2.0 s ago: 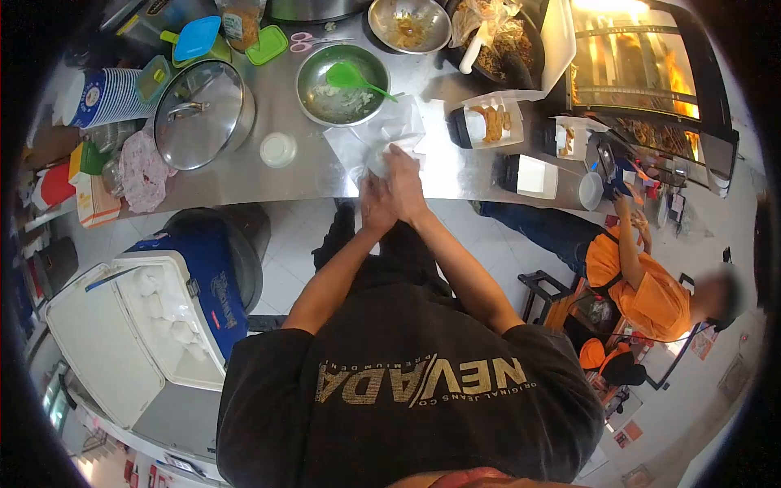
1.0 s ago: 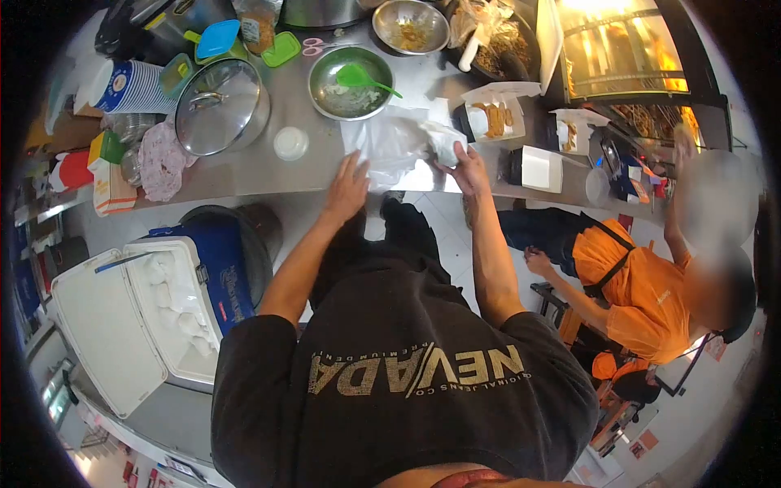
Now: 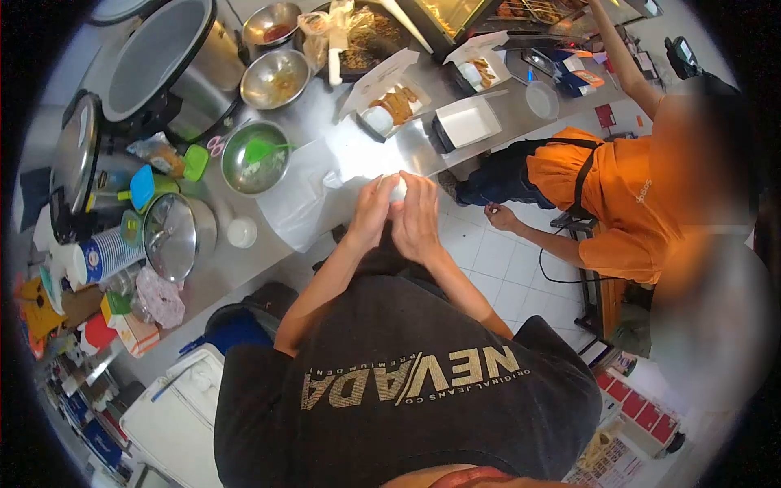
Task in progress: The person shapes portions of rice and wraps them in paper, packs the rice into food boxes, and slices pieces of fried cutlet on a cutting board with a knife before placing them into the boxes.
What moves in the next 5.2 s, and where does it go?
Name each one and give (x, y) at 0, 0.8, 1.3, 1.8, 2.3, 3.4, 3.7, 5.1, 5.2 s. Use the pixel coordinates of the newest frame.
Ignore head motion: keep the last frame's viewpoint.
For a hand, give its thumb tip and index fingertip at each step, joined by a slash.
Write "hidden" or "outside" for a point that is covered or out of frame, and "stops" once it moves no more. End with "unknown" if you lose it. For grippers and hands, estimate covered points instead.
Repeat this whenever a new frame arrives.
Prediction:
white rice ball: (398, 189) (462, 122) (486, 98) (486, 98) (486, 98) hidden hidden hidden hidden
white paper food box: (467, 123) (465, 121) (467, 133) (476, 128) (482, 117) stops
food box with rice and cutlet: (390, 109) (392, 111) (426, 104) (449, 92) (452, 83) stops
white cutting board: (397, 18) (397, 18) (397, 18) (397, 18) (382, 2) (382, 137) (375, 144) stops
white-handled knife: (336, 51) (336, 51) (336, 51) (336, 51) (336, 51) (336, 51) (336, 51) (367, 124) (372, 117)
left hand: (393, 176)/(404, 182) (361, 112)/(358, 121) (389, 107)/(385, 103) (418, 95)/(417, 98) outside (337, 174)/(332, 177) (341, 192)/(331, 193) (347, 166)/(345, 160) (347, 167)/(345, 161)
right hand: (392, 199)/(406, 172) (458, 116)/(464, 115) (488, 143)/(487, 142) (496, 139)/(490, 140) (493, 150)/(486, 153) (425, 184)/(422, 189) (340, 90)/(350, 89) (395, 152)/(399, 151) (400, 146)/(404, 145)

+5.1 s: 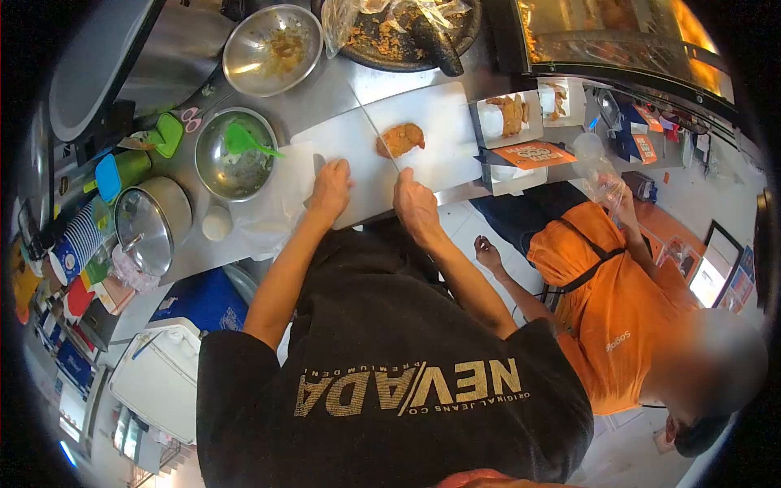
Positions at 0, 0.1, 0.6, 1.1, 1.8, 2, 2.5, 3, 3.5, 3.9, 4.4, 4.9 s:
white wrapping paper sheet: (271, 201) (271, 201) (271, 201) (271, 201) (271, 201) (271, 201) (271, 201) (271, 201) (282, 210) (251, 198) stops
white-handled knife: (381, 137) (390, 135) (398, 136) (397, 150) (411, 139) (426, 142) (436, 117) (388, 17) (390, 35) stops
left hand: (344, 180)/(343, 176) (344, 180)/(343, 175) (367, 151)/(358, 147) (419, 88)/(402, 96) (435, 105)/(423, 103) (449, 98)/(434, 100) (354, 124)/(338, 138) (269, 252)/(245, 238) (272, 240)/(256, 213) (258, 230)/(235, 203) (262, 226)/(239, 208) (376, 231)/(364, 220)
right hand: (404, 186)/(408, 184) (411, 188)/(416, 186) (414, 173)/(426, 183) (404, 168)/(417, 174) (422, 163)/(434, 169) (435, 168)/(447, 175) (448, 166)/(459, 166) (369, 53)/(385, 43) (272, 157)/(284, 161) (248, 172)/(261, 159) (380, 251)/(381, 246) (445, 251)/(437, 255)

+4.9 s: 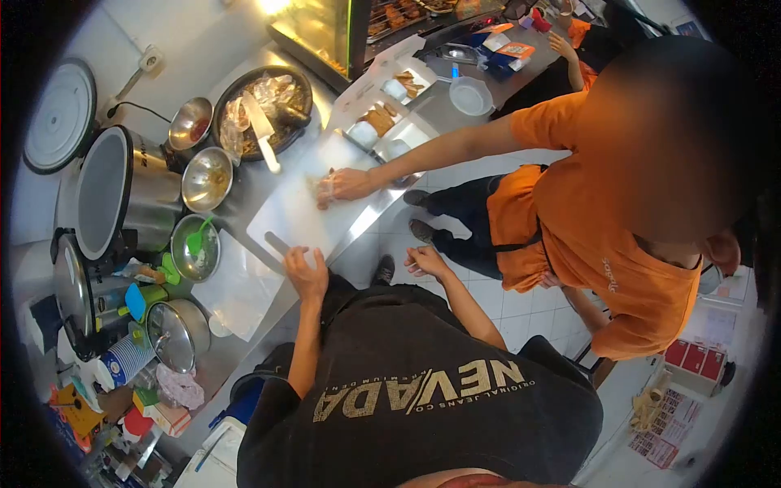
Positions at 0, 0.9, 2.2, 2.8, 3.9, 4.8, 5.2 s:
left hand: (317, 253)/(306, 251) (338, 244)/(328, 246) (326, 229)/(320, 231) (321, 234)/(316, 236) (326, 179)/(326, 185) (321, 194)/(321, 200) (334, 178)/(335, 184)
right hand: (407, 250)/(407, 261) (448, 293)/(450, 299) (437, 271)/(435, 273) (436, 276)/(436, 270) (436, 195)/(434, 199) (434, 220)/(431, 224) (446, 201)/(441, 204)

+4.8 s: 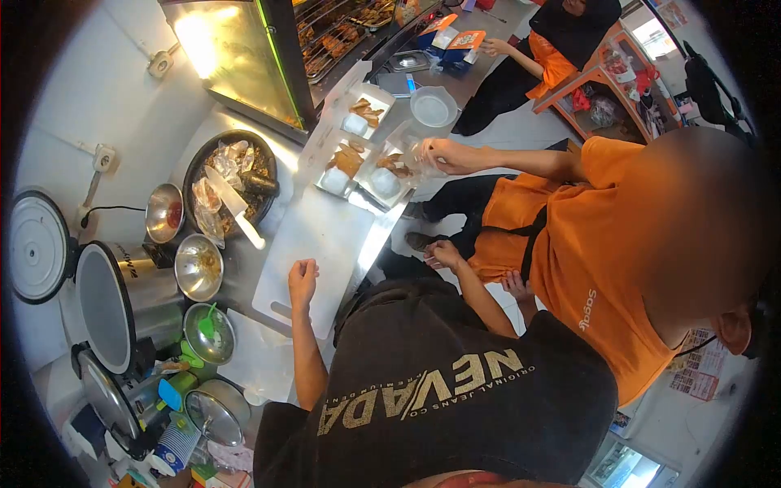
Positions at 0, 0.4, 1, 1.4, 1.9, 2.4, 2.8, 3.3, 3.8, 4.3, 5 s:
left hand: (312, 259)/(314, 263) (320, 239)/(322, 242) (330, 214)/(333, 220) (274, 185)/(305, 171) (246, 124)/(253, 132) (239, 119)/(233, 128) (258, 120)/(256, 100) (289, 199)/(270, 186) (320, 199)/(316, 192) (355, 164)/(357, 157) (324, 186)/(325, 197)
right hand: (428, 247)/(426, 249) (435, 226)/(431, 229) (432, 175)/(430, 179) (428, 171)/(430, 170) (430, 158)/(431, 160) (426, 159)/(428, 156) (274, 117)/(264, 115) (276, 139)/(242, 164) (311, 124)/(252, 143) (342, 63)/(282, 77) (392, 93)/(395, 94)

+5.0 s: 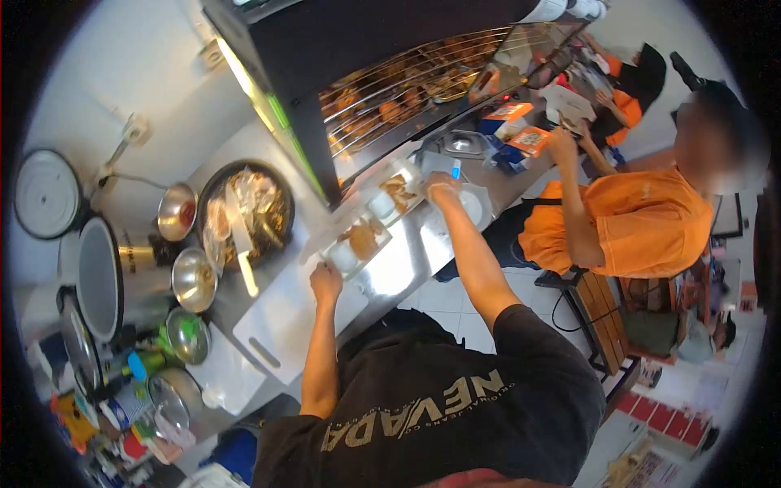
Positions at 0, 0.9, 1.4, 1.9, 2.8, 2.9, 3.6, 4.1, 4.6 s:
food box with rice and cutlet: (355, 245) (563, 115) stops
food box with rice and cutlet: (393, 198) (571, 104) stops
left hand: (330, 259)/(328, 267) (318, 269)/(319, 279) (311, 328)/(307, 327) (302, 301)/(299, 298) (467, 189)/(464, 194) (494, 180)/(491, 180) (501, 126)/(496, 123) (501, 133)/(487, 124) (492, 131)/(483, 140)
right hand: (431, 182)/(435, 182) (367, 299)/(373, 300) (342, 274)/(347, 267) (350, 324)/(352, 323) (522, 197)/(515, 202) (523, 189)/(520, 193) (542, 157)/(545, 162) (544, 148)/(547, 159) (532, 156)/(529, 163)

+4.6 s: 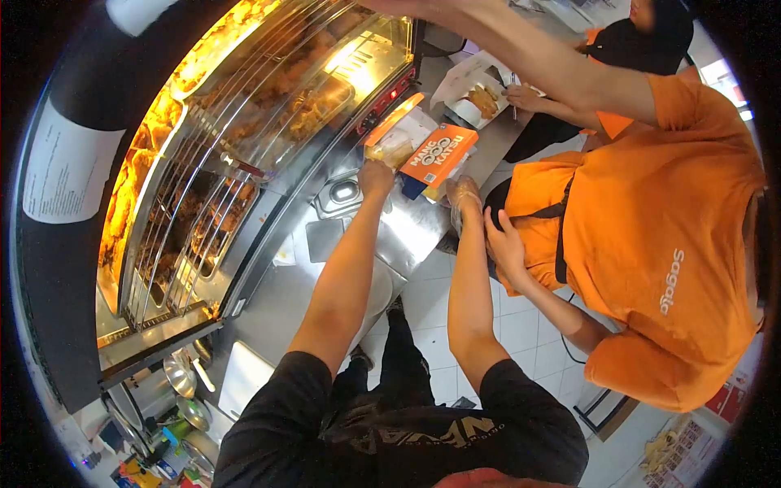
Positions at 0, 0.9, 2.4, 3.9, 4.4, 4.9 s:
orange and blue katsu box: (398, 135) (386, 149) (374, 166) (350, 182) (284, 283) (258, 314)
orange and blue katsu box: (438, 160) (425, 191) (417, 184) (411, 196) (414, 208) (412, 212)
left hand: (380, 157)/(377, 170) (367, 182)/(366, 189) (390, 210)/(377, 218) (332, 219)/(336, 226) (276, 313)/(285, 319) (337, 331)/(322, 327)
right hand: (449, 172)/(455, 178) (444, 212)/(446, 209) (406, 221)/(414, 223) (413, 223)/(418, 209) (413, 236)/(419, 224) (415, 239)/(419, 229)

